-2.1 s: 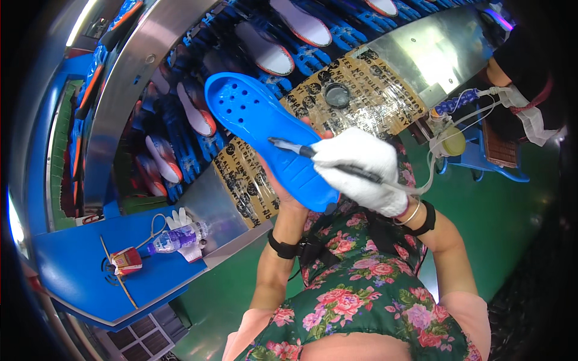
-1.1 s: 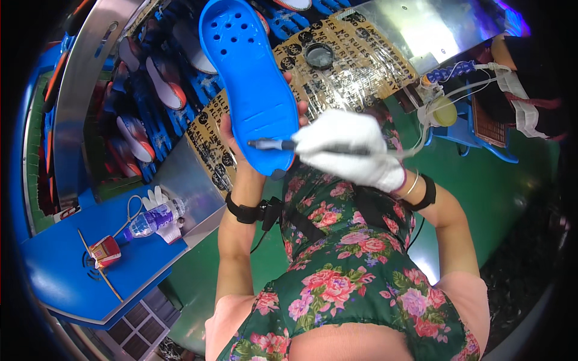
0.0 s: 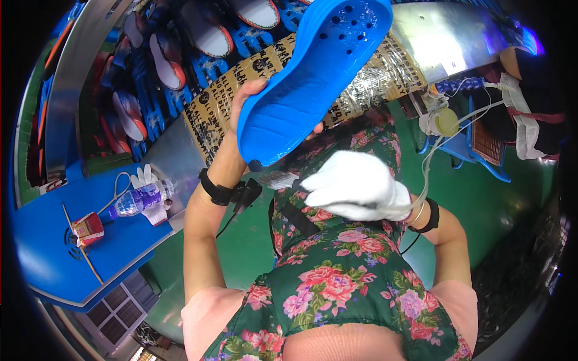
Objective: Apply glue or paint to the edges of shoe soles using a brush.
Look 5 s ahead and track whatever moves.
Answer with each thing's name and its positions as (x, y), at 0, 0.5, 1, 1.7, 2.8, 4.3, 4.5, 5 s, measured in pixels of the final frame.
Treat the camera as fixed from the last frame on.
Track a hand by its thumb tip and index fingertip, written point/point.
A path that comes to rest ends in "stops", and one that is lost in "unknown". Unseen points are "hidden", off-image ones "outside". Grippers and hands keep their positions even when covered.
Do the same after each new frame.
glue brush with feed tube: (305, 185) (298, 151) (302, 175) (391, 97) (366, 79) (380, 72) (383, 58) (323, 68)
blue shoe sole with orange edge: (307, 77) (285, 71) (280, 68) (261, 58) hidden hidden hidden hidden
blue shoe sole with orange edge: hidden hidden hidden hidden hidden (237, 0) (285, 99) (310, 101)
left hand: (259, 76)/(319, 87) (226, 75)/(313, 68) (230, 76)/(305, 61) (199, 84)/(284, 48) unknown
right hand: (323, 204)/(311, 199) (313, 173)/(306, 164) (314, 185)/(310, 176) (396, 109)/(396, 89) (364, 80)/(360, 72) (374, 72)/(371, 61) (384, 63)/(375, 49) (334, 79)/(332, 58)

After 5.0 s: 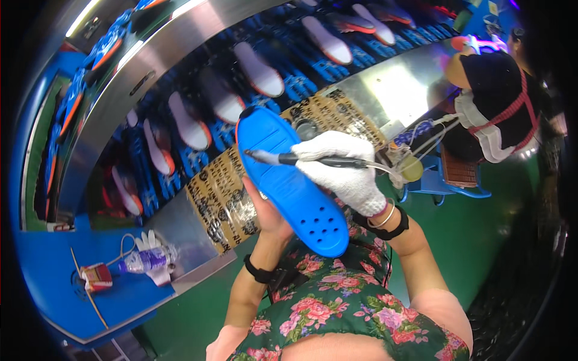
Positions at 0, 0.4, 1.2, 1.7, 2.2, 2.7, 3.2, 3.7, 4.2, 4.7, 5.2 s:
glue brush with feed tube: (296, 160) (278, 157) (271, 200) (282, 204) (279, 215) (287, 230) (292, 226) (288, 247) (297, 192) (288, 184) (277, 155)
blue shoe sole with orange edge: (291, 182) (285, 192) (269, 183) (260, 188) (246, 180) (240, 177) (254, 172) (271, 180) (245, 164) (269, 203) (273, 188)
left hand: (239, 179)/(282, 151) (244, 192)/(275, 163) (230, 190)/(261, 164) (214, 193)/(255, 167) (208, 187)/(265, 177) (199, 184)/(252, 165) (206, 166)/(264, 152) (232, 153)/(282, 160) (222, 164)/(250, 151) (234, 213)/(274, 193) (244, 206)/(291, 180)
right hand: (304, 166)/(302, 152) (286, 181)/(274, 169) (283, 211)/(273, 206) (292, 215)/(286, 210) (289, 228)/(283, 223) (295, 235)/(292, 227) (301, 240)/(295, 235) (302, 254)/(295, 254) (307, 189)/(300, 182) (298, 184)/(291, 175) (291, 174)/(284, 161)

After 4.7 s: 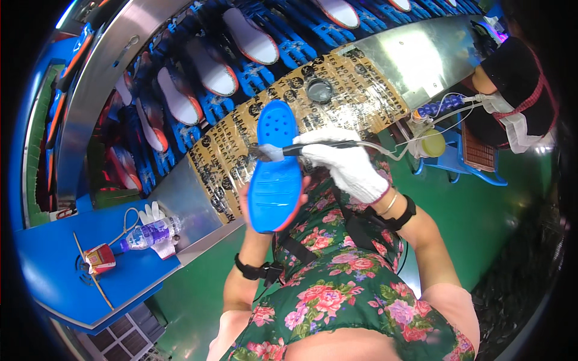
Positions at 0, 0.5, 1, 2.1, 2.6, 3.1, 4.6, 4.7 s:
glue brush with feed tube: (298, 149) (282, 117) (289, 132) (291, 174) (300, 194) (297, 220) (292, 215) (293, 206)
blue shoe sole with orange edge: (275, 170) (280, 153) (282, 154) (246, 128) (251, 127) (266, 125) (286, 119) (285, 118)
left hand: (238, 180)/(283, 158) (248, 172)/(301, 144) (261, 172)/(293, 148) (225, 148)/(276, 113) (217, 148)/(274, 111) (224, 145)/(287, 115) (241, 121)/(300, 116) (239, 120)/(300, 114)
right hand: (309, 150)/(302, 139) (299, 140)/(290, 124) (300, 159)/(294, 142) (302, 195)/(296, 186) (308, 210)/(303, 203) (308, 228)/(302, 223) (305, 215)/(301, 207) (306, 217)/(302, 207)

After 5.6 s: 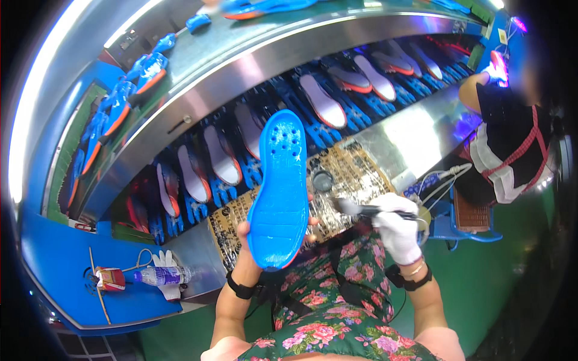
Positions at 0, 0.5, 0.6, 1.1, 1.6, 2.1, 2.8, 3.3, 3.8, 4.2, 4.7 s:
glue brush with feed tube: (372, 210) (332, 214) (338, 217) (343, 210) (359, 214) (387, 195) (326, 184) (308, 220) (316, 212) (309, 233) (313, 238)
blue shoe sole with orange edge: (281, 191) (178, 51) (183, 48) stops
blue shoe sole with orange edge: (266, 7) (266, 7) (266, 7) (244, 10) (260, 9) (291, 157) (319, 225) (308, 224) (297, 219) (288, 214) (272, 210)
left hand: (240, 222)/(297, 186) (144, 73)/(183, 49) (175, 60)/(221, 58) (299, 13)/outside (227, 17)/(230, 14) (291, 165)/(298, 153) (283, 214)/(312, 198) (272, 216)/(304, 201) (262, 212)/(295, 197) (254, 209)/(305, 207) (238, 208)/(285, 195)
right hand: (378, 219)/(374, 209) (336, 217)/(334, 211) (342, 219)/(340, 212) (345, 211)/(343, 205) (361, 214)/(358, 209) (394, 196)/(391, 186) (334, 205)/(330, 191) (315, 235)/(311, 226) (325, 229)/(323, 219) (315, 246)/(309, 240) (319, 246)/(318, 240)

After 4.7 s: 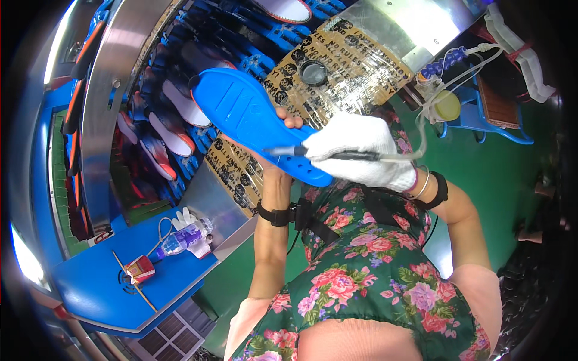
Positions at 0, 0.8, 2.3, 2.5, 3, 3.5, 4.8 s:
glue brush with feed tube: (309, 152) (315, 188) (295, 131) (280, 108) (279, 137) (283, 116) (301, 176)
blue shoe sole with orange edge: (260, 126) (267, 114) (286, 148) (284, 127) (298, 134) (278, 127) (248, 118)
left hand: (221, 138)/(270, 104) (218, 119)/(280, 95) (263, 171)/(308, 136) (260, 149)/(314, 118) (280, 151)/(306, 127) (261, 142)/(291, 111) (227, 136)/(270, 93)
right hand: (320, 161)/(315, 154) (328, 202)/(317, 201) (308, 137)/(300, 122) (296, 117)/(289, 101) (298, 156)/(278, 152) (303, 137)/(294, 124) (313, 191)/(305, 188)

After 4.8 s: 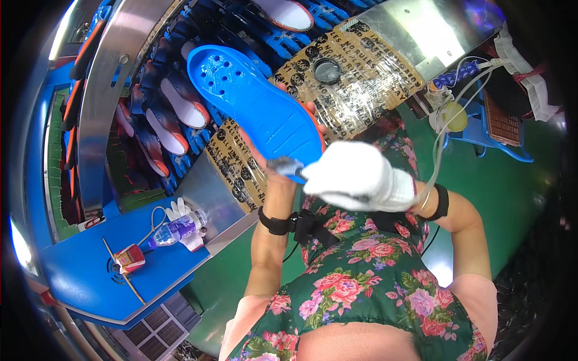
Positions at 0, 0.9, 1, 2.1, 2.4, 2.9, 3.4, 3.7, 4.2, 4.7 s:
glue brush with feed tube: (309, 174) (308, 175) (307, 172) (311, 189) (320, 122) (310, 174) (335, 121) (342, 106) (354, 94) (359, 99)
blue shoe sole with orange edge: (257, 110) (276, 114) (279, 114) (278, 107) (291, 127) (266, 136) (245, 149) (238, 155) stops
left hand: (233, 127)/(282, 87) (233, 128)/(297, 101) (236, 125)/(297, 102) (248, 120)/(302, 106) (262, 133)/(306, 117) (245, 147)/(280, 126) (236, 194)/(243, 188) (273, 179)/(245, 130) unknown
right hand: (320, 190)/(313, 186) (324, 190)/(318, 183) (325, 189)/(317, 181) (324, 188)/(319, 178) (329, 126)/(325, 117) (321, 174)/(313, 164) (335, 125)/(331, 117) (342, 110)/(338, 102) (355, 97)/(351, 90) (362, 102)/(356, 93)

